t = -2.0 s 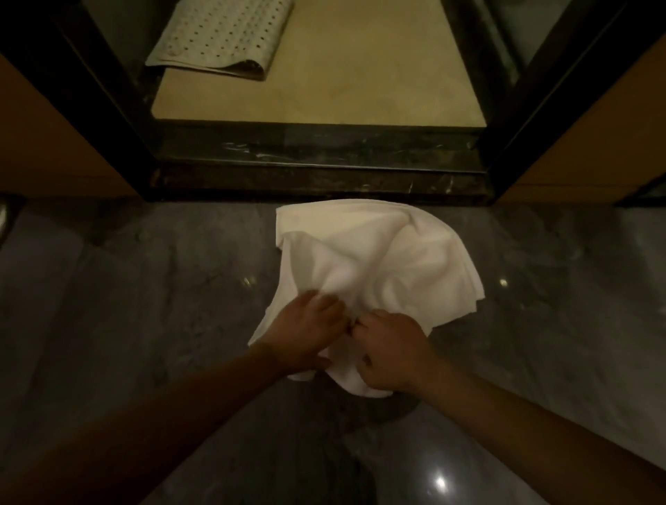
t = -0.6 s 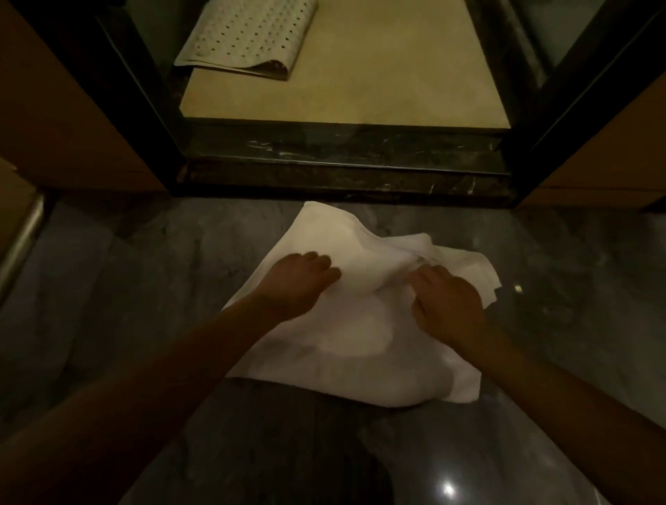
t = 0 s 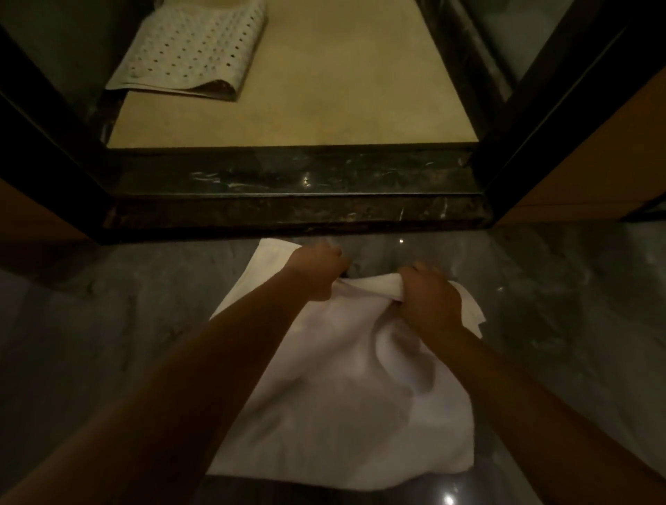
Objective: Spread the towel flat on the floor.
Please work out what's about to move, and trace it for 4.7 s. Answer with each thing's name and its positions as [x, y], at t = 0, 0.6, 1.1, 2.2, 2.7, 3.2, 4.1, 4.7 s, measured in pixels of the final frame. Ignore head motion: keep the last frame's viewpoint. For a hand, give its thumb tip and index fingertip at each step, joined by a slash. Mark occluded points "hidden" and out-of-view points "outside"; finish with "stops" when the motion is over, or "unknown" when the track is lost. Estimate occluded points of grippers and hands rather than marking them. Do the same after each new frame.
white towel: [349, 370] [313, 362] [312, 356] [315, 328] [307, 359] [331, 347] [323, 356] [318, 339]
left hand: [329, 285]/[343, 267] [249, 263]/[245, 256] [233, 248]/[239, 233] [168, 345]/[172, 339] [225, 330]/[224, 338] [315, 355]/[315, 346] [344, 331]/[312, 282] [386, 397]/[386, 377]
right hand: [398, 291]/[397, 280] [366, 245]/[354, 241] [362, 239]/[353, 225] [189, 325]/[166, 308] [275, 280]/[261, 271] [399, 296]/[393, 293] [337, 298]/[322, 287] [420, 401]/[410, 376]

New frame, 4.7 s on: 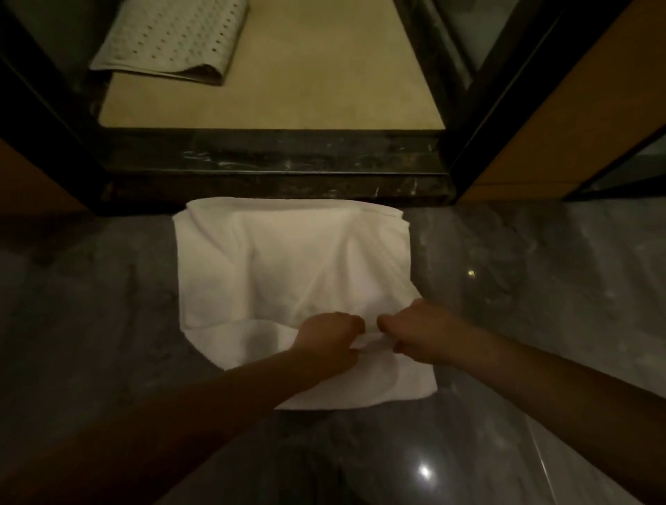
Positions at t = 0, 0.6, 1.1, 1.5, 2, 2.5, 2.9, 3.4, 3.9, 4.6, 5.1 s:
white towel: [304, 297] [302, 303] [317, 306] [318, 310] [313, 314] [324, 331] [316, 324] [333, 306] [356, 302] [356, 305] [345, 303]
left hand: [362, 340]/[363, 326] [366, 330]/[335, 281] [358, 376]/[357, 347] [388, 346]/[381, 314] [351, 344]/[348, 304] [344, 409]/[353, 375] [347, 394]/[353, 382] [329, 340]/[340, 334] [308, 349]/[331, 333] [321, 347]/[271, 300] [283, 343]/[277, 307]
right hand: [391, 343]/[382, 324] [372, 319]/[333, 273] [383, 381]/[382, 356] [403, 292]/[376, 272] [432, 336]/[424, 335] [415, 330]/[389, 312] [389, 301]/[377, 304] [428, 281]/[417, 278] [443, 297]/[431, 286] [289, 280]/[251, 270] [283, 270]/[258, 258]

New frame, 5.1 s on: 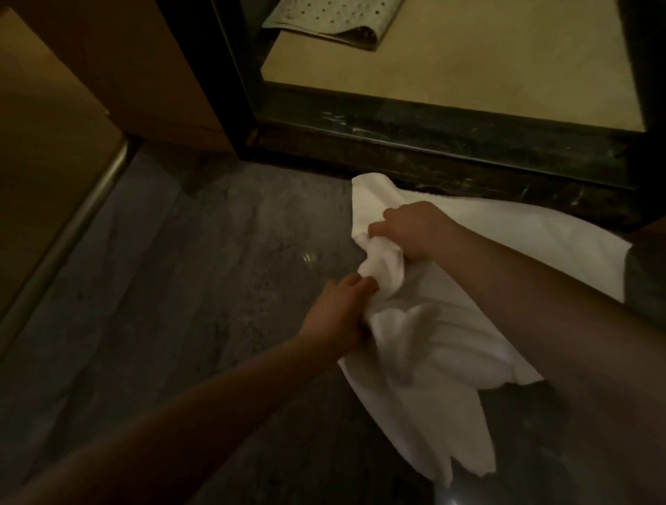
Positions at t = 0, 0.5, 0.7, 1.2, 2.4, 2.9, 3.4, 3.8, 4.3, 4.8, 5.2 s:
white towel: [453, 307] [415, 317] [397, 335] [401, 307] [420, 312] [429, 307] [411, 284] [421, 301] [408, 296] [441, 313] [443, 317]
left hand: [374, 325]/[377, 286] [332, 269]/[341, 254] [332, 257]/[338, 250] [344, 223]/[356, 207] [496, 246]/[507, 231] [506, 256]/[516, 233] [498, 297]/[514, 276] [553, 372]/[558, 363] [502, 416]/[503, 379] [556, 481]/[557, 463] [606, 473]/[563, 437]
right hand: [391, 251]/[368, 231] [414, 274]/[417, 256] [391, 309]/[409, 301] [463, 221]/[474, 206] [551, 249]/[549, 249] [562, 250]/[569, 219] [576, 310]/[564, 295] [584, 387]/[582, 367] [563, 375]/[548, 358] outside/[651, 487] [652, 474]/[630, 450]

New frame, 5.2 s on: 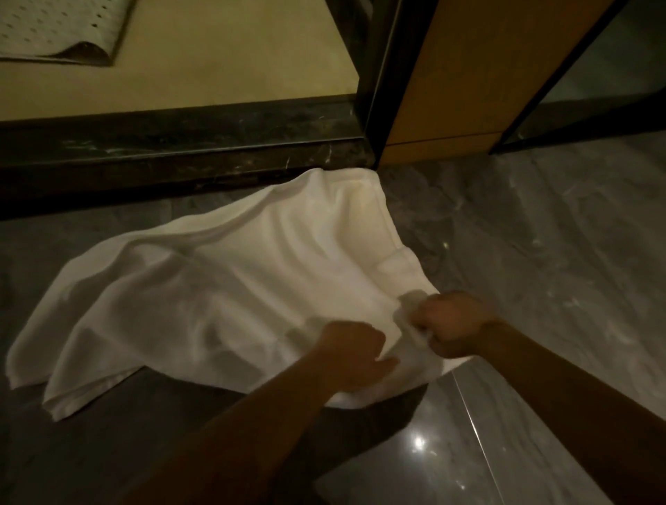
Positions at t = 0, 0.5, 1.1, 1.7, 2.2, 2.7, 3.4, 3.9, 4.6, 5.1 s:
white towel: [255, 297] [292, 306] [281, 301] [263, 297] [263, 290] [270, 278] [251, 283] [214, 317] [243, 322] [202, 360]
left hand: [396, 354]/[374, 344] [348, 221]/[348, 215] [329, 214]/[330, 187] [200, 227]/[196, 216] [156, 210]/[155, 191] [95, 314]/[93, 304] [35, 359]/[40, 330] outside outside outside
right hand: [428, 336]/[417, 328] [370, 216]/[365, 209] [367, 204]/[369, 177] [247, 210]/[242, 202] [233, 211]/[224, 198] [98, 327]/[95, 310] [55, 349]/[47, 338] outside [43, 483]/[45, 465] outside

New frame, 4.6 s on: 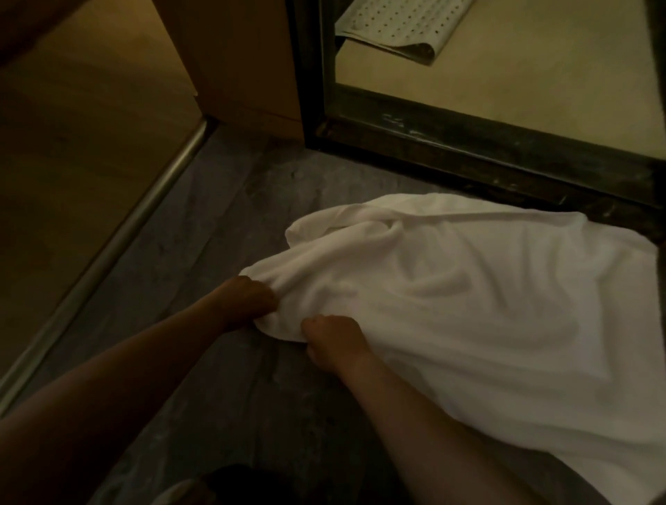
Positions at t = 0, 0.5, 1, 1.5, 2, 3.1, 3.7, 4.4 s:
white towel: [489, 318] [445, 327] [427, 315] [393, 314] [368, 298] [381, 303] [411, 310] [416, 306]
left hand: [273, 309]/[282, 300] [210, 336]/[218, 327] [250, 282]/[253, 272] [276, 218]/[283, 208] [264, 140]/[268, 139] [399, 213]/[405, 199] [518, 268]/[525, 229] [549, 285]/[564, 245]
right hand: [308, 339]/[308, 328] [251, 370]/[259, 373] [283, 257]/[277, 250] [338, 208]/[339, 206] [329, 166]/[329, 155] [489, 221]/[488, 205] [590, 258]/[590, 245] [629, 281]/[626, 264]

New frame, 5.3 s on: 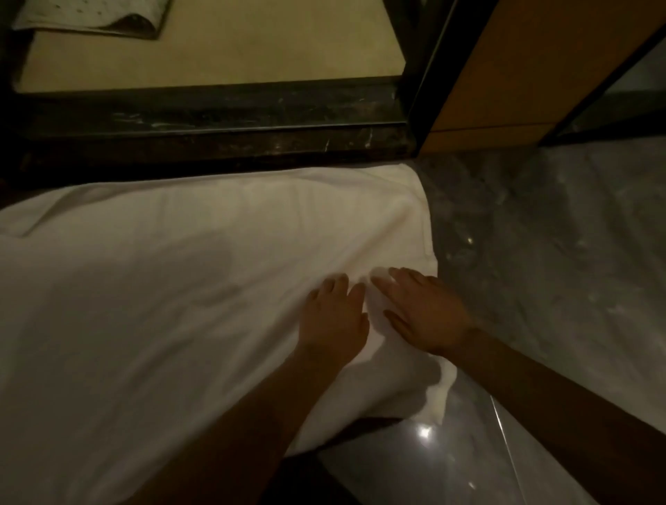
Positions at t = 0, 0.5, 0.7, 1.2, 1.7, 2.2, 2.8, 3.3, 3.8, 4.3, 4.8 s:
white towel: [213, 318] [203, 326] [197, 328] [212, 330] [232, 340] [237, 345] [265, 323] [273, 309] [273, 307] [269, 309] [247, 317]
left hand: [365, 307]/[360, 275] [367, 454]/[361, 411] [356, 439]/[362, 410] [382, 420]/[384, 411] [422, 442]/[425, 436] [427, 360]/[417, 351] [324, 189]/[329, 178] [307, 164]/[309, 163] [312, 174]/[313, 164] [307, 187]/[304, 175] [209, 197]/[200, 179]
right hand: [386, 311]/[377, 275] [412, 437]/[405, 407] [417, 429]/[398, 393] [429, 422]/[409, 398] [485, 463]/[461, 434] [443, 364]/[457, 360] [419, 189]/[416, 180] [430, 161]/[427, 155] [404, 174]/[401, 167] [368, 189]/[375, 177] [238, 187]/[248, 168]

